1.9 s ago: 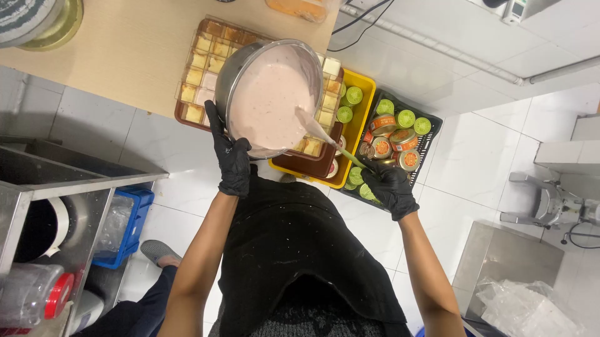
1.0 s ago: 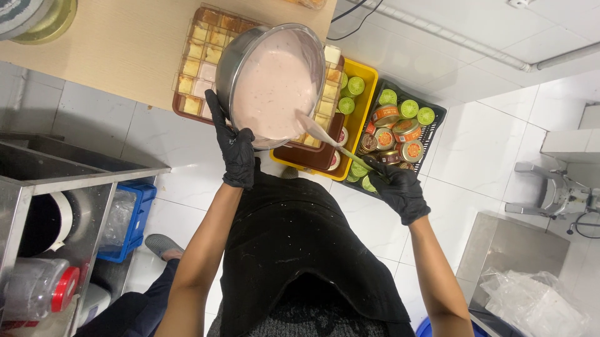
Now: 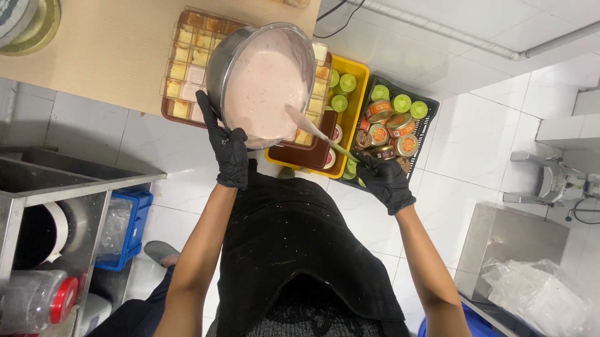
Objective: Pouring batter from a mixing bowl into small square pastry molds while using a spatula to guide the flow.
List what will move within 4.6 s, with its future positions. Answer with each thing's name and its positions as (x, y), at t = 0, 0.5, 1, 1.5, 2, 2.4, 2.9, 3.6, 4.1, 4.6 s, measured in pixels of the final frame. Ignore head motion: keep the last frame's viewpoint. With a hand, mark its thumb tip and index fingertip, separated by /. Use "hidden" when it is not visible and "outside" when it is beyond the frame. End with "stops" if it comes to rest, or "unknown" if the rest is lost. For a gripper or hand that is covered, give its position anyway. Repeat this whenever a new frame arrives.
steel mixing bowl of pink batter: (262, 85) (259, 82) (256, 80) (257, 79) (263, 64) (267, 69) (263, 70) stops
green-handled spatula: (329, 141) (326, 133) (340, 141) (334, 148) (336, 146) (333, 107) (333, 130) (334, 125) (334, 131) (333, 136)
left hand: (240, 135)/(200, 92) (239, 131)/(197, 91) (235, 131)/(196, 88) (235, 131)/(200, 91) (242, 115)/(206, 74) stops
right hand: (358, 170)/(357, 153) (356, 163)/(355, 148) (370, 173)/(369, 163) (357, 173)/(354, 163) (368, 172)/(363, 161) (359, 143)/(360, 125) (361, 159)/(361, 142) (360, 155)/(360, 139) (361, 161)/(362, 146) (360, 163)/(362, 148)

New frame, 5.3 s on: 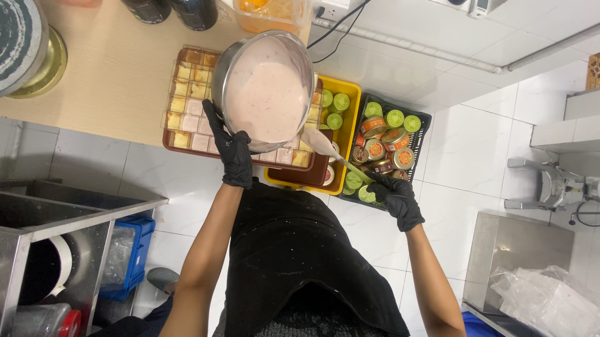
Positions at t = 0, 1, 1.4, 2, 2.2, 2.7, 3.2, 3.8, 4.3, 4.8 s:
steel mixing bowl of pink batter: (263, 91) (276, 108) (279, 119) (281, 119) (281, 120) (282, 121) (283, 121) (284, 120) (283, 119) (273, 113)
green-handled spatula: (341, 160) (345, 153) (339, 157) (348, 153) (342, 168) (343, 165) (342, 163) (344, 169) (343, 171) (358, 175)
left hand: (244, 139)/(206, 102) (252, 154)/(217, 112) (256, 157)/(221, 122) (259, 156)/(222, 124) (260, 155)/(221, 124) (261, 155)/(223, 125) (261, 155)/(224, 124) (262, 154)/(226, 124) (262, 154)/(224, 123) (248, 161)/(216, 121)
right hand: (370, 187)/(370, 177) (379, 182)/(377, 170) (369, 188)/(370, 178) (373, 186)/(374, 169) (371, 195)/(370, 179) (371, 193)/(371, 182) (369, 190)/(369, 177) (372, 196)/(372, 182) (373, 198)/(373, 184) (385, 202)/(380, 192)

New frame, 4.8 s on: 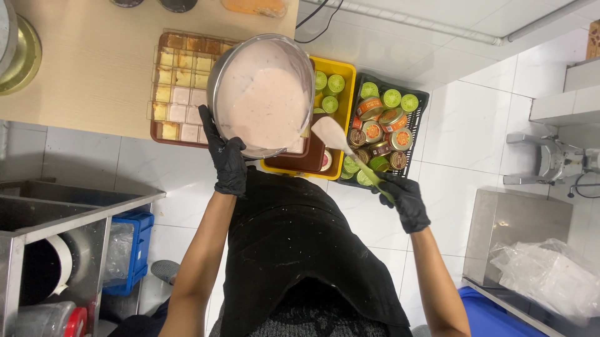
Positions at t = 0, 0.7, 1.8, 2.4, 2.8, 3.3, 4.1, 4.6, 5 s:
steel mixing bowl of pink batter: (262, 95) (271, 75) (282, 88) (280, 87) (279, 89) (275, 87) (266, 84) (275, 77) (210, 67)
green-handled spatula: (353, 157) (341, 152) (349, 123) (343, 129) (343, 134) (345, 138) (357, 145) (336, 150) (312, 140)
left hand: (238, 147)/(203, 106) (248, 124)/(213, 83) (263, 123)/(222, 91) (256, 137)/(221, 90) (256, 138)/(220, 93) (259, 126)/(215, 95) (238, 134)/(208, 95) (252, 130)/(219, 92) (195, 131)/(146, 89)
right hand: (382, 183)/(376, 173) (374, 179)/(371, 167) (372, 155)/(376, 138) (368, 158)/(367, 144) (373, 166)/(374, 148) (373, 169)/(375, 154) (383, 173)/(379, 163) (366, 176)/(364, 164) (352, 165)/(345, 152)

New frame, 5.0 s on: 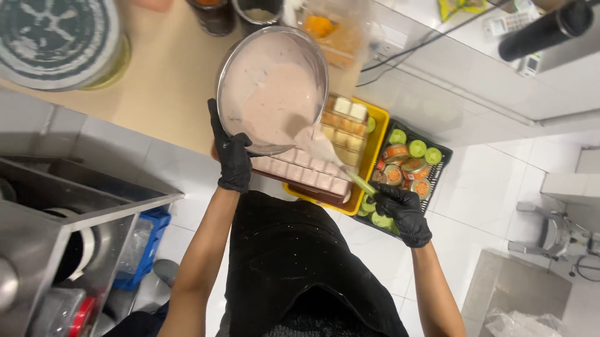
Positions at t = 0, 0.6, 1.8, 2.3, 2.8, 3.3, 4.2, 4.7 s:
steel mixing bowl of pink batter: (273, 90) (175, 83) (185, 91) (190, 95) (188, 91) (188, 90) (186, 88) (196, 91)
green-handled spatula: (345, 169) (264, 117) (274, 125) (279, 134) (278, 139) (276, 141) (301, 145) (287, 152)
left hand: (246, 142)/(213, 99) (151, 128)/(106, 93) (174, 146)/(121, 111) (183, 152)/(127, 116) (180, 147)/(127, 115) (179, 142)/(128, 111) (179, 145)/(129, 112) (186, 150)/(136, 113)
right hand: (379, 199)/(374, 186) (290, 147)/(289, 131) (305, 154)/(302, 136) (308, 160)/(306, 143) (309, 164)/(308, 148) (307, 166)/(306, 150) (330, 174)/(324, 157) (310, 171)/(308, 158)

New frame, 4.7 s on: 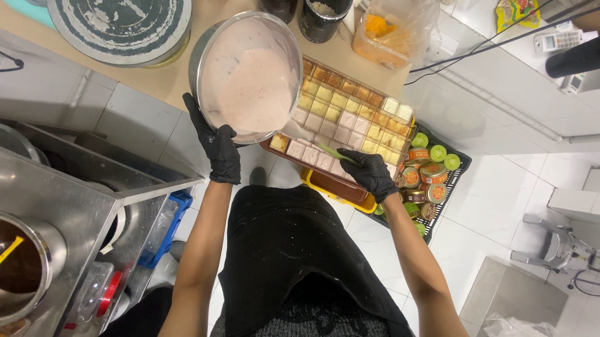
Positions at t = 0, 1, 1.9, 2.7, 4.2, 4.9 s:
steel mixing bowl of pink batter: (246, 77) (246, 100) (247, 100) (247, 100) (245, 99) (242, 92)
green-handled spatula: (321, 144) (323, 143) (331, 143) (318, 133) (337, 150) (318, 146)
left hand: (230, 134)/(187, 94) (232, 150)/(188, 116) (235, 143)/(189, 116) (235, 145)/(191, 117) (232, 151)/(189, 114) (231, 145)/(188, 111)
right hand: (342, 164)/(341, 151) (350, 163)/(347, 148) (358, 165)/(356, 150) (345, 159)/(344, 144) (364, 171)/(359, 162) (344, 162)/(341, 152)

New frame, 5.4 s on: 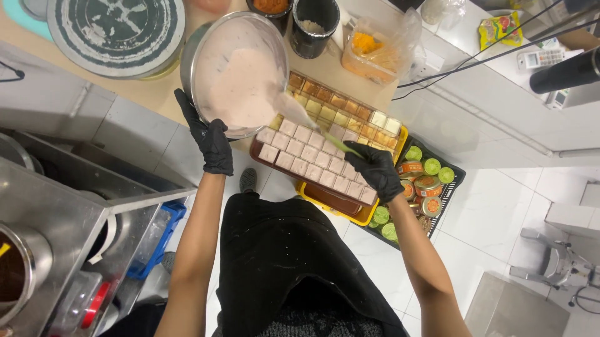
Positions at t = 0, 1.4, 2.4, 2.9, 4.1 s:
steel mixing bowl of pink batter: (235, 75) (238, 72) (239, 71) (240, 71) (257, 42)
green-handled spatula: (322, 132) (305, 121) (309, 131) (307, 135) (301, 144)
left hand: (221, 128)/(178, 90) (216, 119)/(177, 77) (216, 123)/(179, 76) (218, 115)/(180, 74) (226, 81)/(202, 32)
right hand: (348, 157)/(347, 146) (328, 152)/(331, 139) (332, 160)/(334, 147) (329, 164)/(331, 150) (322, 174)/(323, 162)

